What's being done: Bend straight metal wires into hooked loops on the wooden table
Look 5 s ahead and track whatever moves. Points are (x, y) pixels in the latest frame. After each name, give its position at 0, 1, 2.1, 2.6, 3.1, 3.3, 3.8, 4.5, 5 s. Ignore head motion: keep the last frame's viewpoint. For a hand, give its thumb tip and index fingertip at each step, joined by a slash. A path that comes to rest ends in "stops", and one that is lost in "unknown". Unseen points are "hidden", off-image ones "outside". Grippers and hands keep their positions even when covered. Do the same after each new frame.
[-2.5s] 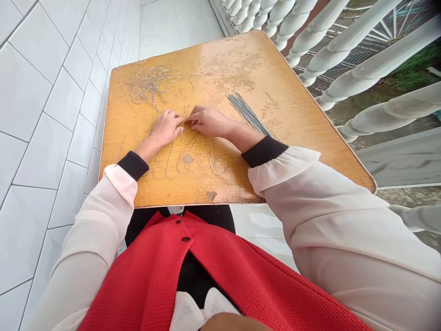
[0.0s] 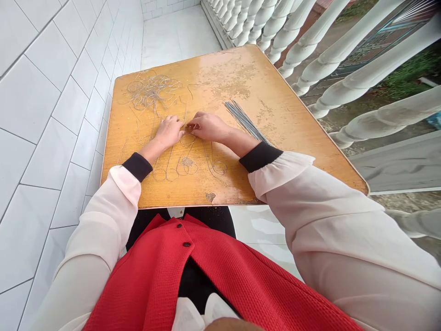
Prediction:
thin hooked metal wire: (185, 123) (183, 134) (189, 125) (188, 125) (188, 127) (187, 127) (187, 125) stops
left hand: (181, 131)/(182, 129) (177, 140)/(184, 137) (185, 126)/(187, 130) (183, 130)/(184, 130) (184, 129)/(185, 131) (184, 129)/(185, 131) (184, 130)/(186, 128) (182, 132)/(188, 133) (182, 135)/(186, 138)
right hand: (193, 130)/(186, 130) (194, 140)/(187, 138) (200, 130)/(190, 127) (196, 131)/(189, 123) (191, 129)/(186, 124) (189, 128)/(183, 126) (193, 129)/(187, 122) (196, 126)/(189, 125) (195, 125)/(193, 125)

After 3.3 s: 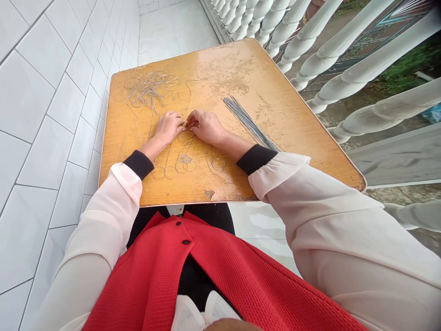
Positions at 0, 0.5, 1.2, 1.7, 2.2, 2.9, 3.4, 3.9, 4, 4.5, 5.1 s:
thin silver metal wire: hidden hidden hidden hidden hidden hidden hidden hidden hidden (255, 127) (169, 134)
right hand: (187, 125)/(181, 123) (192, 126)/(185, 119) (194, 122)/(188, 122) (193, 122)/(192, 122) (195, 120)/(190, 123) (217, 110)/(207, 108) (252, 135)/(255, 137) (256, 134)/(251, 134) (259, 136)/(253, 135) (269, 131)/(257, 126) (173, 144)/(170, 141)

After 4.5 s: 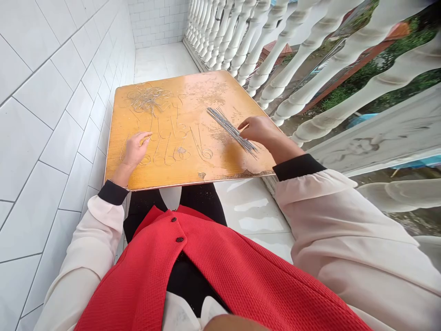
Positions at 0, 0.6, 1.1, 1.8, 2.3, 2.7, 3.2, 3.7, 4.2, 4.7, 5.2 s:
thin silver metal wire: (234, 131) (169, 132) (165, 130) (165, 121) (160, 123) (159, 114) (160, 118) (168, 127) (163, 127) (157, 124) (168, 123)
left hand: (146, 140)/(153, 135) (165, 114)/(168, 119) (156, 119)/(159, 121) (177, 129)/(175, 142) (160, 120)/(163, 129) (163, 123)/(165, 123) (161, 123)/(164, 125) (166, 130)/(169, 132) (166, 134)/(170, 136) (164, 136)/(167, 137) (165, 139)/(169, 139)
right hand: (244, 134)/(235, 131) (172, 140)/(169, 138) (172, 132)/(169, 131) (177, 120)/(177, 136) (179, 119)/(177, 126) (180, 119)/(177, 125) (178, 119)/(174, 127) (174, 125)/(173, 134) (177, 135)/(172, 132) (171, 130)/(171, 134) (176, 138)/(169, 137)

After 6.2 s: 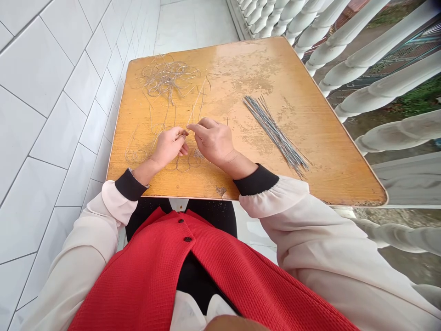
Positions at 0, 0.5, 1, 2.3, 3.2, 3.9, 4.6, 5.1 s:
thin silver metal wire: (192, 113) (179, 106) (177, 110) (184, 114) (184, 114) (188, 113) (173, 106) (179, 108)
left hand: (182, 137)/(188, 136) (180, 130)/(183, 129) (181, 127)/(183, 133) (182, 136)/(188, 138) (183, 136)/(189, 136) (187, 135)/(189, 138) (179, 128)/(182, 128) (181, 128)/(182, 130)
right hand: (192, 131)/(185, 132) (193, 117)/(193, 124) (185, 126)/(192, 132) (194, 130)/(185, 133) (195, 129)/(188, 133) (194, 130)/(186, 133) (201, 112)/(191, 124) (184, 128)/(193, 138)

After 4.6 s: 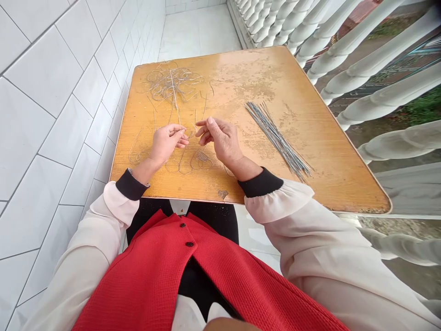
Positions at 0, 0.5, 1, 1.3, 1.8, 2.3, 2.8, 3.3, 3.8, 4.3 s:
thin silver metal wire: (178, 110) (184, 112) (187, 114) (187, 113) (187, 118) (192, 115) (192, 117) (193, 118) (186, 109) (188, 110)
left hand: (183, 131)/(186, 132) (184, 132)/(186, 134) (185, 132)/(188, 134) (183, 135)/(188, 134) (192, 132)/(189, 138) (187, 137)/(187, 141) (189, 137)/(187, 141) (189, 136)/(188, 140) (188, 129)/(186, 134) (187, 131)/(188, 135)
right hand: (205, 116)/(194, 128) (188, 131)/(196, 141) (189, 136)/(196, 145) (192, 133)/(191, 138) (191, 134)/(196, 144) (190, 137)/(189, 137) (195, 136)/(189, 136) (190, 136)/(190, 140) (194, 129)/(196, 135) (193, 130)/(195, 132)

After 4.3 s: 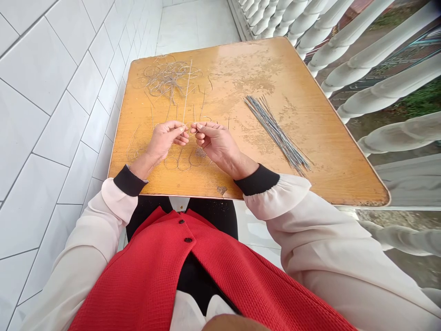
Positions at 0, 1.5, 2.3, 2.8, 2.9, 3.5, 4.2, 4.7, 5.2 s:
thin silver metal wire: (185, 105) (179, 104) (189, 108) (190, 108) (189, 108) (191, 109) (213, 114) stops
right hand: (191, 126)/(193, 128) (190, 123)/(191, 126) (190, 125)/(195, 131) (188, 124)/(196, 133) (187, 124)/(195, 133) (191, 125)/(193, 131) (221, 103)/(222, 106) (223, 111)/(221, 110) (230, 107)/(222, 107)

